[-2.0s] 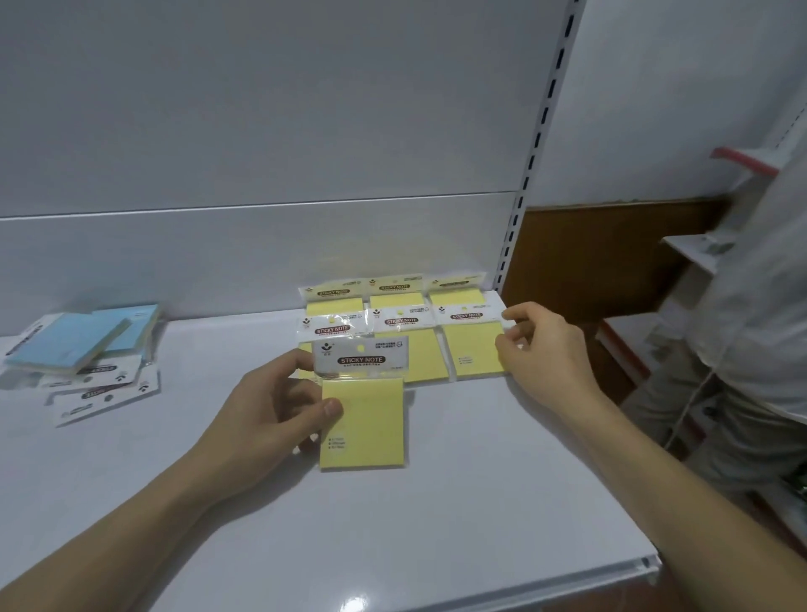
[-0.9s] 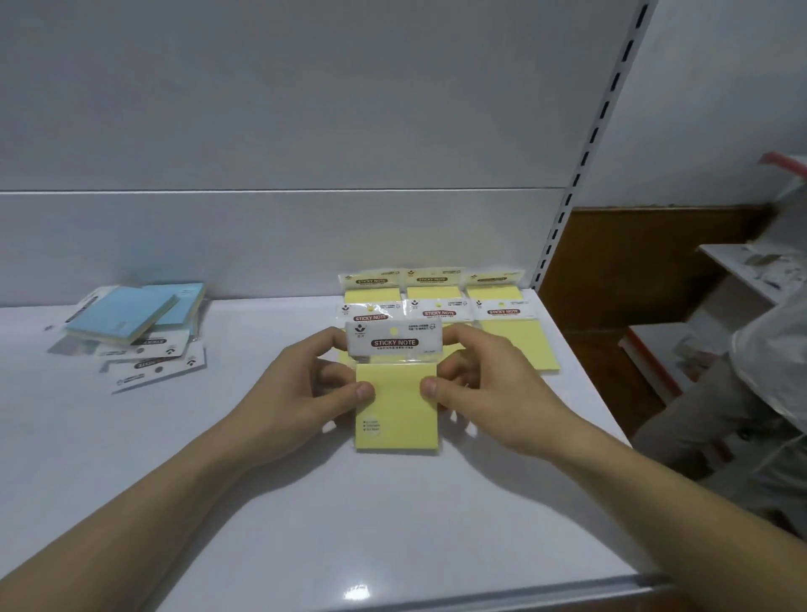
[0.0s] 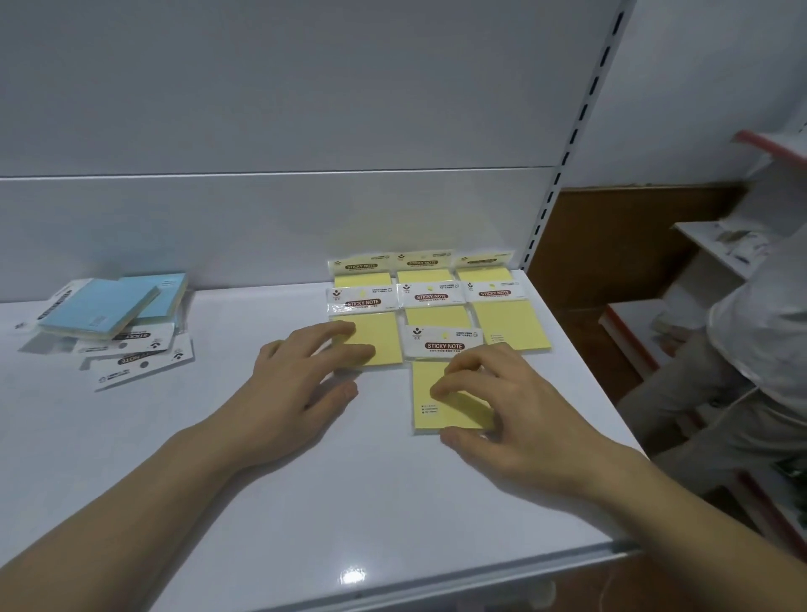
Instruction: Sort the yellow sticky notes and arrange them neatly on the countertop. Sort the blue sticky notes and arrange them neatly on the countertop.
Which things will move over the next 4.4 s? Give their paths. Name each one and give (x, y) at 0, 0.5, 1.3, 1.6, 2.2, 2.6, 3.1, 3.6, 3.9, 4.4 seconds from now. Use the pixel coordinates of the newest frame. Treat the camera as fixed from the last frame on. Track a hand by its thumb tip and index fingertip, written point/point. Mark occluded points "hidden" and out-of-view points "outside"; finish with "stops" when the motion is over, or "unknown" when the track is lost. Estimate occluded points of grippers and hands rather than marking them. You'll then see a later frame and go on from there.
blue sticky note pack: (91, 307) (91, 307) (91, 307) (93, 306) (2, 392) (1, 372) (141, 240) (175, 298) (146, 299) (40, 288)
blue sticky note pack: (154, 304) (154, 304) (154, 304) (134, 328) outside outside outside outside outside outside
blue sticky note pack: (144, 360) (144, 360) (144, 360) (148, 358) outside outside stops
left hand: (350, 384)/(370, 353) (352, 383)/(371, 351) (41, 303)/(57, 281) (51, 303)/(66, 286) outside outside outside outside/(6, 368) outside/(13, 374) outside
right hand: (445, 433)/(437, 395) (456, 428)/(444, 399) (193, 311)/(207, 278) (114, 288)/(160, 299) (45, 361)/(69, 345) (73, 352)/(80, 335) (176, 285)/(170, 279) (195, 300)/(210, 309) (156, 286)/(171, 303) outside

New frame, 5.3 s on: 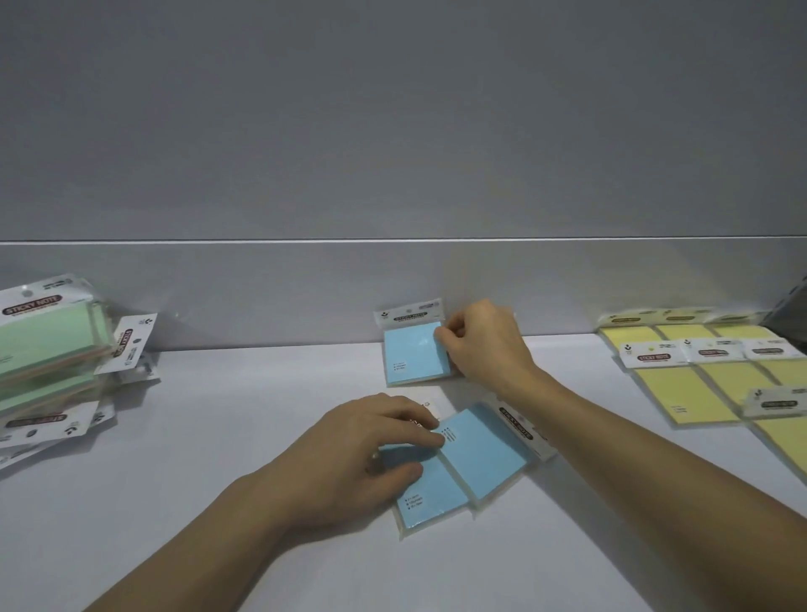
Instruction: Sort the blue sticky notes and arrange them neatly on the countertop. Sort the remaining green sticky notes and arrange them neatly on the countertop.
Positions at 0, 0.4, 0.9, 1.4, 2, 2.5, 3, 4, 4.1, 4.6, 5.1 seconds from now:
blue sticky note pack: (489, 445) (489, 445) (522, 465) (541, 383) (504, 387) (503, 393) (500, 396) (501, 396) (502, 395) (506, 396) (500, 389)
blue sticky note pack: (425, 480) (423, 485) (446, 478) (444, 486) (435, 424) (437, 414) (428, 408) (431, 405) (432, 405) (438, 412) (410, 399)
left hand: (426, 460)/(451, 431) (420, 468)/(434, 439) (448, 558)/(443, 461) (427, 537)/(443, 460) (419, 471)/(424, 418) (426, 460)/(430, 408) (427, 448)/(425, 399) (423, 440)/(414, 390) (424, 439)/(414, 389) (413, 451)/(394, 377) (190, 532)/(184, 444)
right hand: (440, 323)/(447, 345) (447, 388)/(446, 385) (493, 497)/(495, 433) (580, 392)/(562, 375) (524, 422)/(514, 406) (531, 434)/(522, 418) (528, 435)/(518, 422) (527, 439)/(516, 387) (528, 441)/(518, 387) (539, 450)/(525, 389) (379, 438)/(368, 370)

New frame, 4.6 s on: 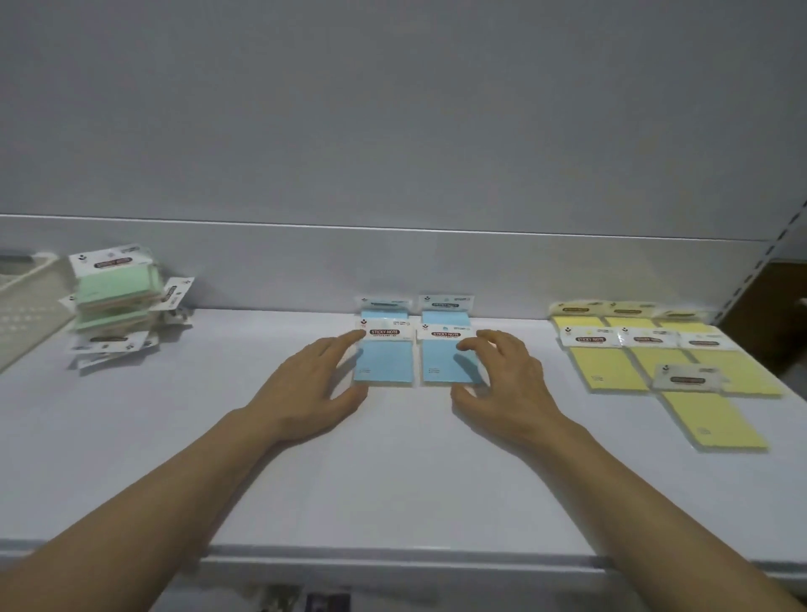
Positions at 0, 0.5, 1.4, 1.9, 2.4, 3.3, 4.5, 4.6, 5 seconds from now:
blue sticky note pack: (385, 355) (363, 343) stops
green sticky note pack: (113, 278) (113, 278) (155, 291) (239, 313) (217, 292) (130, 307) (121, 312) stops
green sticky note pack: hidden hidden hidden hidden hidden (169, 281) (171, 311) stops
green sticky note pack: hidden hidden hidden hidden hidden hidden (217, 321) (221, 319) (244, 324)
left hand: (364, 383)/(358, 331) (197, 397)/(202, 357) (114, 290)/(128, 286) (207, 315)/(226, 307) (198, 308)/(191, 281) (105, 306)/(108, 297) (142, 337)/(167, 318) (146, 335)/(169, 316) (145, 328)/(169, 314)
right hand: (460, 389)/(457, 345) (331, 359)/(334, 318) (157, 289)/(171, 292) (235, 305)/(276, 297) (210, 302)/(235, 277) (200, 286)/(200, 280) (202, 294)/(216, 294) (215, 307)/(241, 298) (239, 322)/(267, 316)

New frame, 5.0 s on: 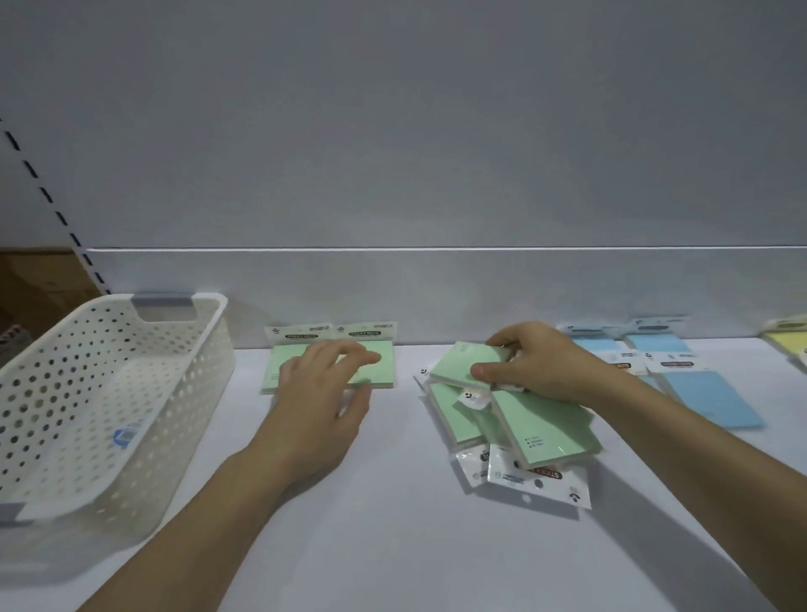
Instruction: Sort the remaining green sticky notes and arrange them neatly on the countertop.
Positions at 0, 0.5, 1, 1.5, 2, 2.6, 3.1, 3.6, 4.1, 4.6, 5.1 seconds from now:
green sticky note pack: (470, 370) (497, 357) (480, 278) (433, 351) (430, 354) stops
green sticky note pack: (545, 423) (545, 423) (545, 423) (545, 423) (545, 423) (545, 423) (652, 511) (638, 426) (394, 365) (360, 393) (354, 400)
green sticky note pack: hidden (551, 431) (551, 431) (551, 431) (551, 431) (551, 431) (560, 429) (522, 382) (282, 368) (284, 394) (287, 399)
left hand: (367, 385)/(378, 363) (446, 333)/(453, 317) (477, 421)/(475, 385) (501, 446)/(497, 410) (465, 418)/(454, 395) (487, 421)/(478, 385) (548, 464)/(547, 442) (527, 424)/(521, 380) (263, 383)/(268, 355) (257, 401)/(275, 373) (290, 434)/(302, 402)
right hand: (469, 368)/(482, 356) (500, 342)/(493, 296) (492, 282)/(499, 269) (448, 330)/(449, 332) (431, 331)/(458, 320) (568, 381)/(564, 383) (613, 533)/(618, 420) (610, 423)/(590, 393) (415, 378)/(403, 361) (374, 400)/(383, 363) (356, 444)/(356, 414)

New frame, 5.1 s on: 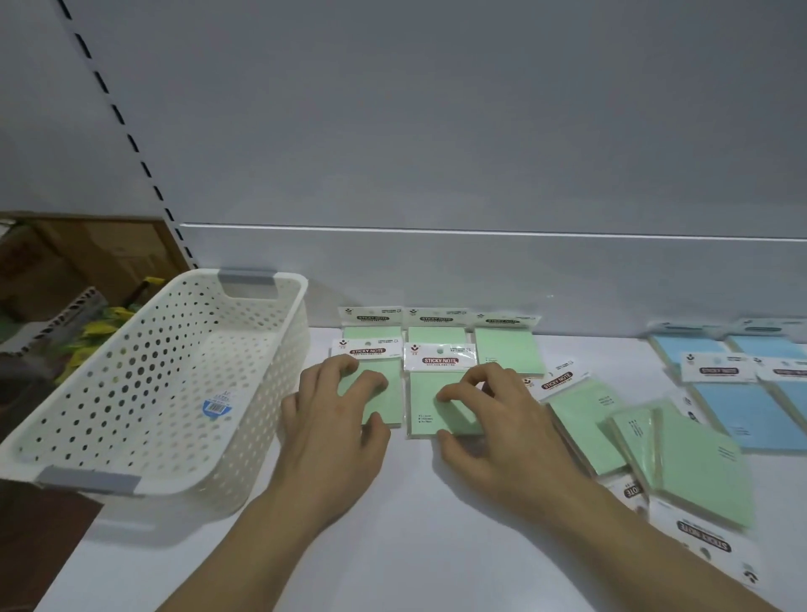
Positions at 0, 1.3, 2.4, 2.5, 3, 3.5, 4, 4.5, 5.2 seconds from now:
green sticky note pack: (700, 459) (700, 459) (753, 521) (757, 521) (780, 412) (547, 383) (521, 392) stops
green sticky note pack: (694, 520) hidden (656, 527) (659, 527) (631, 493) (447, 429) (430, 433) (451, 432) (472, 441)
green sticky note pack: (585, 416) (585, 416) (585, 416) (585, 416) (585, 416) (585, 416) (585, 416) (585, 416) (630, 473)
left hand: (372, 418)/(382, 387) (385, 436)/(391, 392) (677, 556)/(670, 444) (684, 570)/(676, 433) (616, 470)/(636, 421) (418, 425)/(438, 355) (395, 442)/(409, 398) (439, 451)/(392, 439) (452, 465)/(452, 422)
right hand: (442, 436)/(441, 405) (508, 399)/(502, 372) (746, 514)/(765, 464) (749, 505)/(780, 468) outside/(773, 384) (577, 382)/(585, 372) (542, 380)/(552, 387) (547, 392)/(568, 402) (636, 454)/(664, 444)

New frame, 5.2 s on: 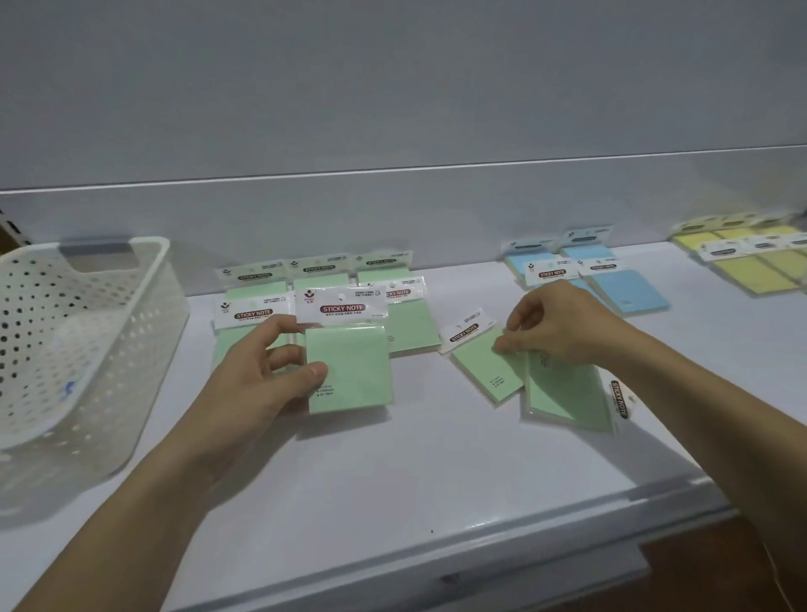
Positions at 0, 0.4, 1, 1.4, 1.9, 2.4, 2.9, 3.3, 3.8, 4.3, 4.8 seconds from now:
green sticky note pack: (347, 352) (337, 352) (252, 366) (248, 381) (246, 397) (249, 405) (249, 403) (234, 408) stops
green sticky note pack: (488, 358) (496, 346) (421, 289) (329, 383) (324, 385) (320, 387) (323, 398) (362, 398) stops
green sticky note pack: (576, 395) (576, 395) (576, 395) (576, 395) (576, 395) (576, 395) (576, 395) (576, 395) (589, 409) (510, 324) (428, 359)
left hand: (326, 369)/(325, 338) (320, 370)/(314, 339) (212, 367)/(187, 315) (205, 382)/(217, 353) (238, 403)/(219, 365) (242, 408)/(220, 376) (241, 402)/(221, 373) (354, 379)/(347, 352) (447, 368)/(425, 357) (391, 358)/(393, 322) (341, 372)/(342, 346)
right hand: (488, 341)/(510, 331) (474, 370)/(508, 320) (439, 275)/(443, 259) (346, 369)/(371, 349) (353, 375)/(362, 367) (332, 419)/(340, 392) (341, 397)/(342, 360) (515, 380)/(488, 326) (555, 402)/(535, 375) (537, 316)/(528, 299) (451, 354)/(455, 331)

